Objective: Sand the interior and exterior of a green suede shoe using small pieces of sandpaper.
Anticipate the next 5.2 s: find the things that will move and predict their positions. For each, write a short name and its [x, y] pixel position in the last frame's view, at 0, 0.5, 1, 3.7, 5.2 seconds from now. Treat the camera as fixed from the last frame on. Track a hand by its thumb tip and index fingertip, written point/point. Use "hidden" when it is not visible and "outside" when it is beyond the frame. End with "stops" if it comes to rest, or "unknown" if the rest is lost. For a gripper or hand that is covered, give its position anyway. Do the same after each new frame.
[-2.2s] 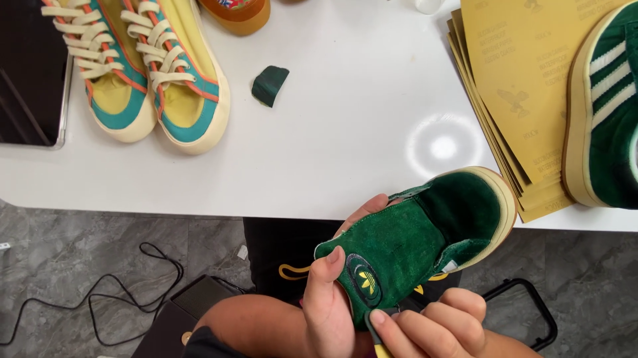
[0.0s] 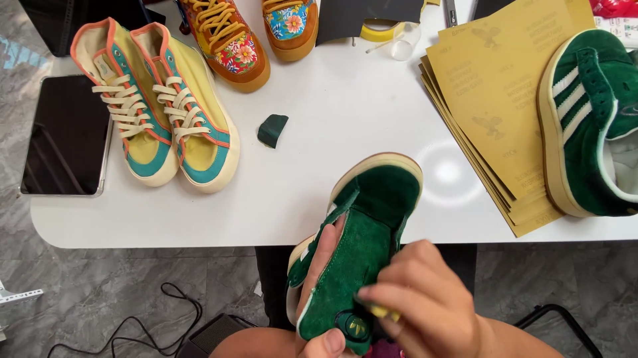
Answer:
green suede shoe: hidden hidden [355, 261] [363, 276] [351, 207]
small folded piece of sandpaper: [377, 308] [369, 278] [367, 280] [416, 262] [392, 97]
right hand: [375, 310]/[368, 290] [363, 278]/[357, 256] [367, 284]/[359, 260] [407, 258]/[402, 245] [385, 101]/[382, 108]

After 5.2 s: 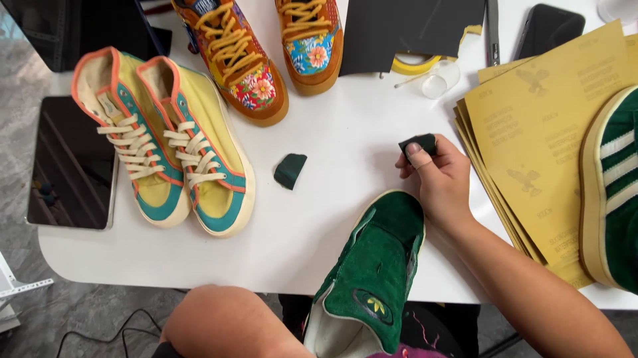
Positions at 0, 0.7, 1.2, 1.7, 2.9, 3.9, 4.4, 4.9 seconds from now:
green suede shoe: [369, 273] [361, 279] [361, 279] [362, 275] [340, 262] [364, 263] [359, 263] [356, 264]
small folded piece of sandpaper: [419, 144] [433, 180] [402, 236] [403, 241] [410, 257] [396, 297] [380, 303] [385, 291]
left hand: outside/[282, 352] [329, 185]/[308, 181] [318, 247]/[314, 211] [344, 355]/[351, 291] [314, 290]/[319, 254] [335, 293]/[348, 258] stops
right hand: [411, 149]/[407, 154] [427, 185]/[420, 183] [396, 243]/[392, 231] [400, 252]/[393, 236] [409, 275]/[413, 253] [396, 292]/[397, 269] [389, 295]/[386, 271] [390, 289]/[386, 265]

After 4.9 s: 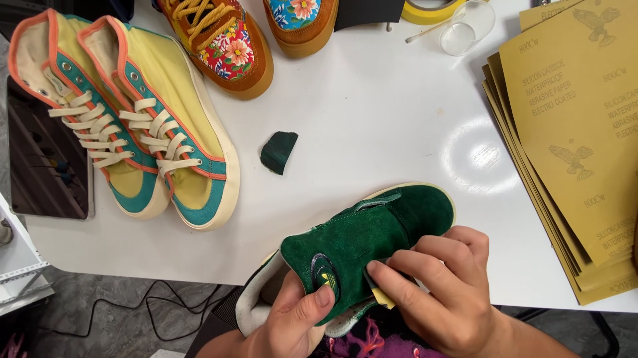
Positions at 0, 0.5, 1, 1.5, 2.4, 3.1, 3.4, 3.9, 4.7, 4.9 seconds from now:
green suede shoe: [349, 253] [354, 255] [355, 258] [351, 259] [353, 264] [359, 257] [360, 258] stops
small folded piece of sandpaper: [378, 289] [382, 293] [389, 274] [386, 263] [398, 272] [414, 294] [396, 310] [391, 315] [426, 266] [427, 271]
left hand: [326, 288]/[345, 245] [331, 290]/[353, 248] [331, 291]/[354, 247] [330, 292]/[355, 247] [334, 292]/[358, 248] [332, 288]/[352, 247] [336, 292]/[361, 252] [336, 293]/[359, 255] [346, 333]/[349, 234] [370, 349]/[310, 234]
right hand: [386, 285]/[379, 260] [392, 291]/[384, 262] [390, 275]/[380, 251] [392, 266]/[381, 245] [396, 266]/[388, 248] [412, 285]/[405, 256] [398, 295]/[395, 271] [397, 300]/[392, 276] [420, 269]/[421, 251] [421, 274]/[425, 256]

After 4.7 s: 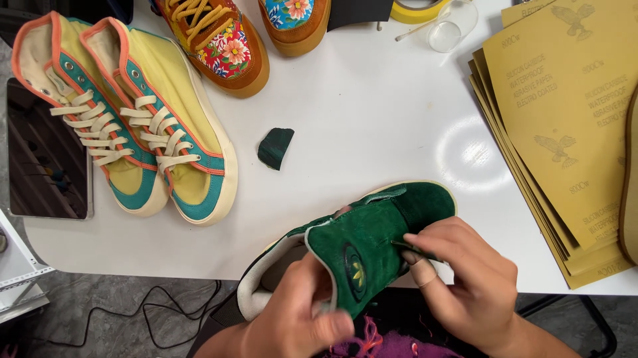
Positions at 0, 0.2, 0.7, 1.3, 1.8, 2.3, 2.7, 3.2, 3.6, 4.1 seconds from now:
green suede shoe: [357, 249] [356, 249] [358, 243] [354, 244] [354, 248] [351, 251] [354, 250] [354, 250] [345, 253] [343, 243]
small folded piece of sandpaper: [417, 251] [414, 256] [399, 286] [396, 282] [370, 332] [396, 295] [382, 319] [377, 326] [367, 326] [389, 290]
left hand: [339, 315]/[341, 223] [364, 333]/[303, 224] [322, 311]/[305, 232] [318, 311]/[296, 230] [319, 313]/[297, 232] [319, 314]/[295, 231] [323, 315]/[302, 232] [329, 315]/[308, 229] [323, 312]/[298, 228] [321, 298]/[299, 216]
right hand: [411, 254]/[412, 236] [412, 259]/[415, 241] [400, 283]/[405, 267] [396, 299]/[398, 277] [378, 325]/[382, 298] [389, 309]/[392, 286] [383, 314]/[388, 294] [367, 330]/[372, 309] [368, 331]/[368, 314] [391, 299]/[391, 284]

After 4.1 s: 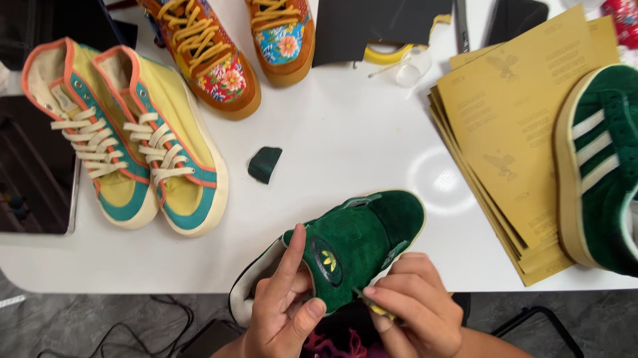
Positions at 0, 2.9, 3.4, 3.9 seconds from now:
green suede shoe: [334, 251] hidden hidden [339, 235]
small folded piece of sandpaper: [373, 303] [445, 182] stops
stack of yellow sandpaper sheets: [508, 147] [609, 101] [598, 149] [582, 163]
green suede shoe: [602, 169] [602, 169] [562, 207] [541, 222]
right hand: [377, 297]/[377, 279] outside outside [636, 157]/outside

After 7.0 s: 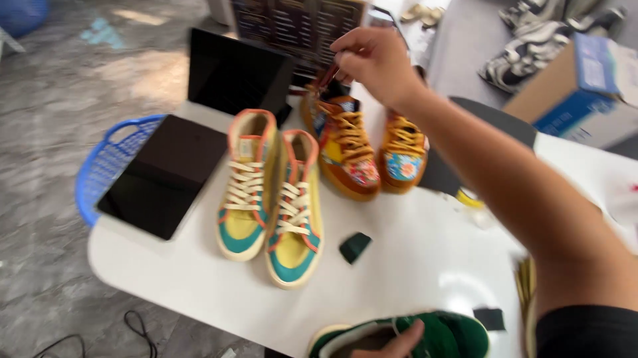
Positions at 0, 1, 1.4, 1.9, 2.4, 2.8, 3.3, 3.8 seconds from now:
green suede shoe: [404, 340] [479, 312] [478, 302] [475, 303] [475, 304] [470, 305] [455, 310] [451, 303]
small red-handled snips: [328, 77] outside outside outside outside outside [470, 222] [417, 180]
left hand: [413, 332]/[410, 322] outside/[486, 324] outside/[483, 322] outside/[480, 324] outside/[481, 325] outside/[474, 324] [448, 347]/[448, 298] [447, 340]/[447, 293]
right hand: [346, 60]/[339, 50] outside outside/[491, 356] outside/[487, 354] outside/[492, 355] outside/[498, 351] [470, 237]/[484, 227] [439, 185]/[444, 169]

